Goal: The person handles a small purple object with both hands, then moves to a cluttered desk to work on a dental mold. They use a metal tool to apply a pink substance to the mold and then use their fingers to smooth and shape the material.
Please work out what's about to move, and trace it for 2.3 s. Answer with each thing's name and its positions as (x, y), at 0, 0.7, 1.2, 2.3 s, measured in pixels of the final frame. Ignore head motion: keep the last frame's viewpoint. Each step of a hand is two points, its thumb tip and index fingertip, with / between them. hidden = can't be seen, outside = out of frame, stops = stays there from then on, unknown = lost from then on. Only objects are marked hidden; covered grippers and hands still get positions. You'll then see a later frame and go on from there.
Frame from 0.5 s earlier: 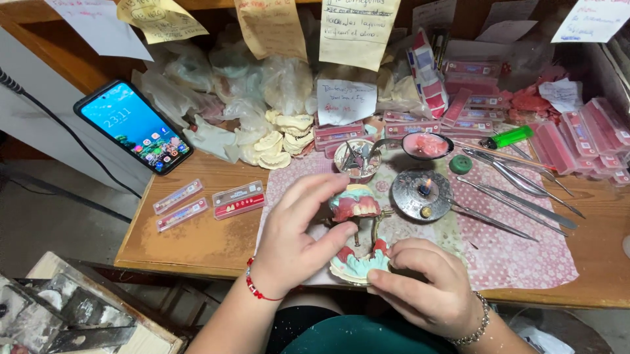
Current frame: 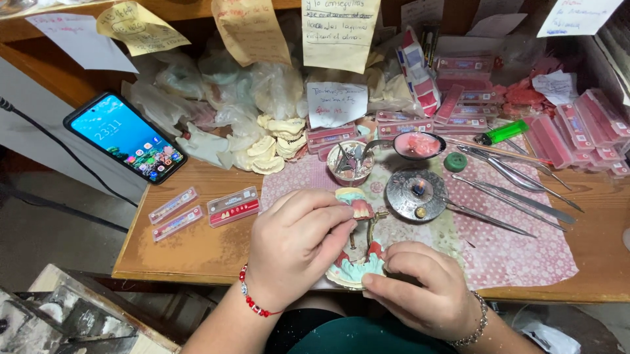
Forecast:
small white artificial tooth: hidden (329, 204) (352, 277) hidden
left hand: (352, 217)/(351, 214) (324, 203)/(324, 201) (352, 274)/(349, 270) outside
right hand: (369, 291)/(367, 277) (373, 289)/(367, 276) (371, 283)/(352, 274) (463, 326)/(462, 327)

